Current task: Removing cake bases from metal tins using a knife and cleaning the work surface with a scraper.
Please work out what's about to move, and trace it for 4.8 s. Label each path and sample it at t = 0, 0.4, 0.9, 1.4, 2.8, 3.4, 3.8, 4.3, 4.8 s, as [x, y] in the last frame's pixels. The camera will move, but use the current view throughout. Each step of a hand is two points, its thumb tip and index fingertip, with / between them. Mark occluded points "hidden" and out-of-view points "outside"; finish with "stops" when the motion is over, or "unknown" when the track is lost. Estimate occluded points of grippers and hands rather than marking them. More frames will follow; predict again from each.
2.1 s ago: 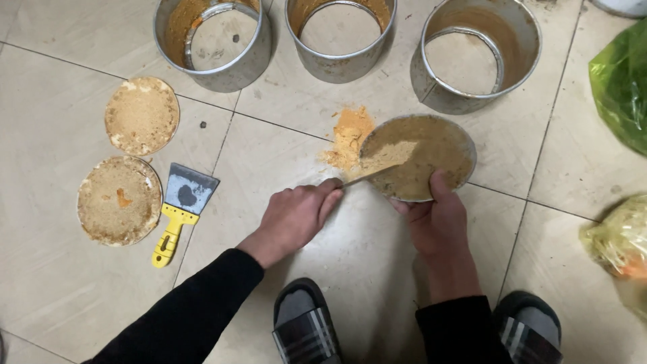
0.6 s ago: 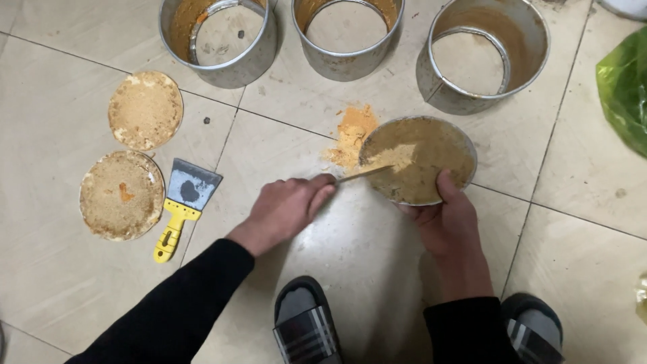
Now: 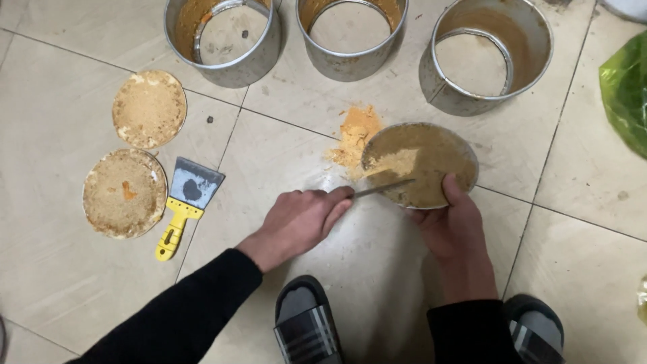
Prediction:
round metal tin base: [421, 165] [415, 171] [415, 171] [412, 175] [407, 179] [401, 179] [417, 169] stops
narrow-bladed knife: [362, 193] [348, 184] [345, 184] [350, 192] [323, 162] [335, 159] [345, 174] [386, 210] [370, 197]
left hand: [346, 200]/[351, 197] [337, 194]/[339, 190] [334, 192]/[335, 190] [343, 198]/[344, 199] [319, 163]/[314, 178] [348, 171]/[332, 193] [350, 184]/[339, 163] [363, 223]/[386, 209] [353, 212]/[370, 196]

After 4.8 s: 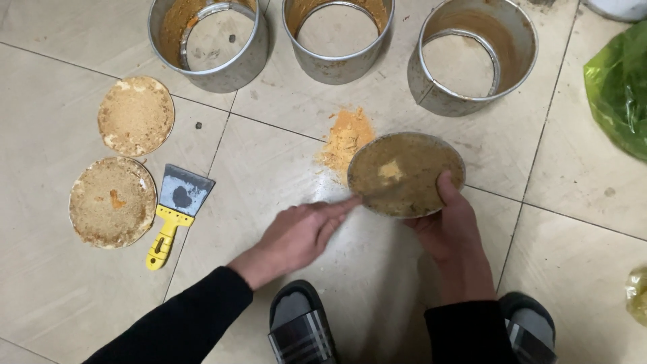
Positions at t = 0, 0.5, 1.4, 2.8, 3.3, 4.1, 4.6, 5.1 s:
round metal tin base: [406, 175] [405, 174] [399, 175] [392, 177] [388, 182] [390, 183] [406, 169] [416, 163]
narrow-bladed knife: [358, 200] [347, 190] [359, 204] [348, 190] [330, 177] [328, 182] [321, 177] [306, 162]
left hand: [342, 215]/[359, 199] [331, 207]/[349, 189] [347, 217]/[369, 198] [340, 205]/[356, 189] [323, 195]/[338, 177] [323, 200]/[341, 177] [310, 198]/[324, 174] [299, 177]/[308, 157]
right hand: [451, 171]/[422, 172] [450, 170]/[420, 171] [444, 169]/[415, 175] [436, 172]/[408, 179] [432, 173]/[404, 180] [434, 174]/[409, 176] [449, 173]/[424, 169] [461, 169]/[434, 162]

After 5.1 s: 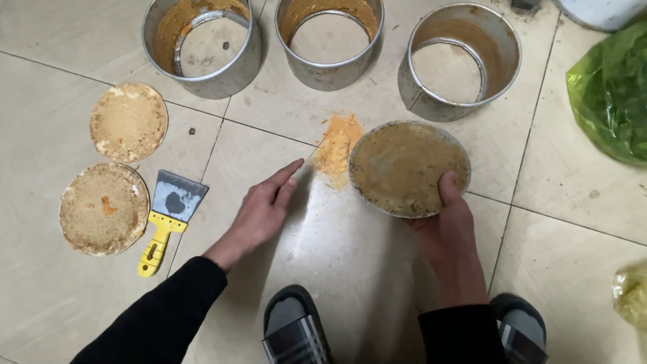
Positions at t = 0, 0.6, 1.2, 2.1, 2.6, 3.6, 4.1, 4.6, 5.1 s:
round metal tin base: [409, 169] [377, 167] [346, 169] [353, 201] [353, 194] [356, 192] [355, 189] [354, 184] [352, 181]
narrow-bladed knife: [302, 168] [311, 143] [289, 134] [331, 179] [339, 182] [304, 163] [354, 172] [348, 170] [343, 168]
left hand: [295, 183]/[304, 163] [326, 149]/[319, 172] [299, 155]/[295, 166] [319, 202]/[337, 175] [328, 203]/[344, 177] [306, 177]/[320, 155] [265, 166]/[279, 149] [322, 182]/[338, 155] [327, 187]/[345, 163]
right hand: [454, 174]/[427, 167] [415, 163]/[401, 170] [354, 195]/[356, 164] [372, 190]/[375, 188] [377, 188]/[381, 179] [378, 174]/[377, 165] [405, 179]/[400, 171] [397, 178]/[386, 165] [401, 184]/[393, 167]

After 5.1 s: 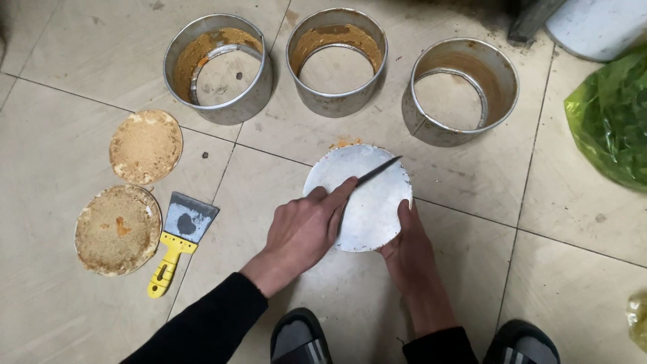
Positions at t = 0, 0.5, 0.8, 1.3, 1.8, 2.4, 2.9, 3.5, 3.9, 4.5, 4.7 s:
round metal tin base: [360, 198] [354, 213] [353, 215] [350, 217] [353, 214] [354, 214] [360, 211] [381, 195] [385, 186] [354, 236] [353, 235]
narrow-bladed knife: [353, 185] [336, 191] [333, 190] [352, 205] [343, 194] [343, 195] [339, 193] [300, 173] [312, 172] [321, 182] [326, 174]
left hand: [338, 203]/[354, 181] [329, 209]/[344, 187] [324, 206]/[337, 188] [333, 217]/[352, 197] [330, 210]/[346, 189] [332, 211]/[344, 190] [329, 207]/[342, 189] [311, 185]/[309, 182] [330, 182]/[324, 202] [320, 200]/[319, 208] [332, 195]/[330, 174]
right hand: [407, 201]/[398, 186] [380, 225]/[382, 201] [382, 224]/[386, 195] [387, 223]/[385, 202] [392, 214]/[396, 190] [392, 215]/[398, 189] [394, 230]/[392, 211] [396, 234]/[421, 211] [409, 211]/[430, 206] [394, 209]/[380, 204] [374, 204]/[380, 200]

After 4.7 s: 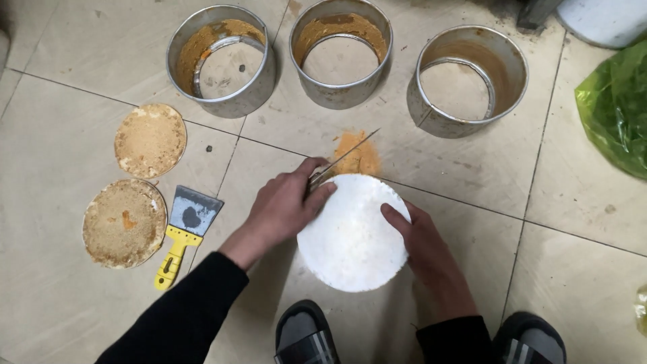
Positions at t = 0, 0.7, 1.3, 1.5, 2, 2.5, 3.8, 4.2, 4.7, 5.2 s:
round metal tin base: [354, 233] [360, 222] [359, 211] [357, 211] [359, 208] [358, 209] [359, 206] [356, 203] stops
narrow-bladed knife: [326, 170] [353, 202] [350, 197] [355, 198] [358, 196] [329, 185] [343, 185] [352, 190] [329, 177] [340, 176]
left hand: [332, 192]/[330, 169] [342, 210]/[355, 197] [341, 209]/[353, 193] [342, 210]/[358, 193] [344, 207]/[358, 193] [324, 196]/[333, 182] [335, 196]/[346, 180] [341, 200]/[353, 186] [322, 186]/[331, 173] [333, 188]/[340, 170]
right hand: [375, 201]/[382, 196] [388, 197]/[391, 190] [375, 206]/[394, 185] [395, 215]/[389, 190] [388, 199]/[397, 183] [391, 212]/[392, 189] [396, 202]/[394, 185] [395, 203]/[394, 185] [391, 212]/[390, 190] [391, 212]/[392, 186]

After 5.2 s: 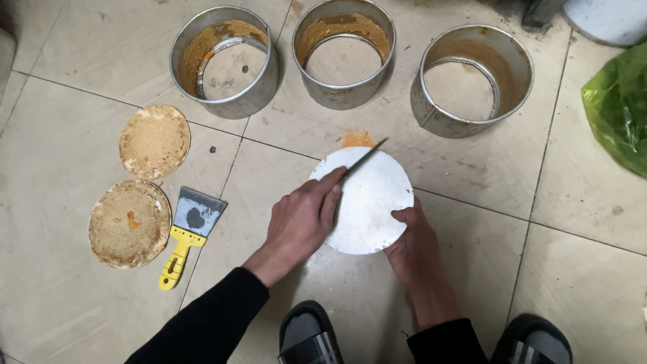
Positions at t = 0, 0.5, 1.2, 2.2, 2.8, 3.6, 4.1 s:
narrow-bladed knife: [343, 176] [340, 182] [344, 179] [337, 176] [334, 168] [362, 196] [347, 174]
left hand: [335, 189]/[343, 170] [341, 197]/[341, 167] [338, 192]/[345, 176] [335, 183]/[340, 181] [331, 174]/[326, 189] [349, 205]/[364, 185] [341, 188]/[347, 174]
right hand: [394, 212]/[395, 187] [395, 197]/[395, 180] [385, 196]/[389, 184] [386, 202]/[387, 187] [383, 204]/[383, 187] [395, 222]/[391, 193] [393, 221]/[396, 181]

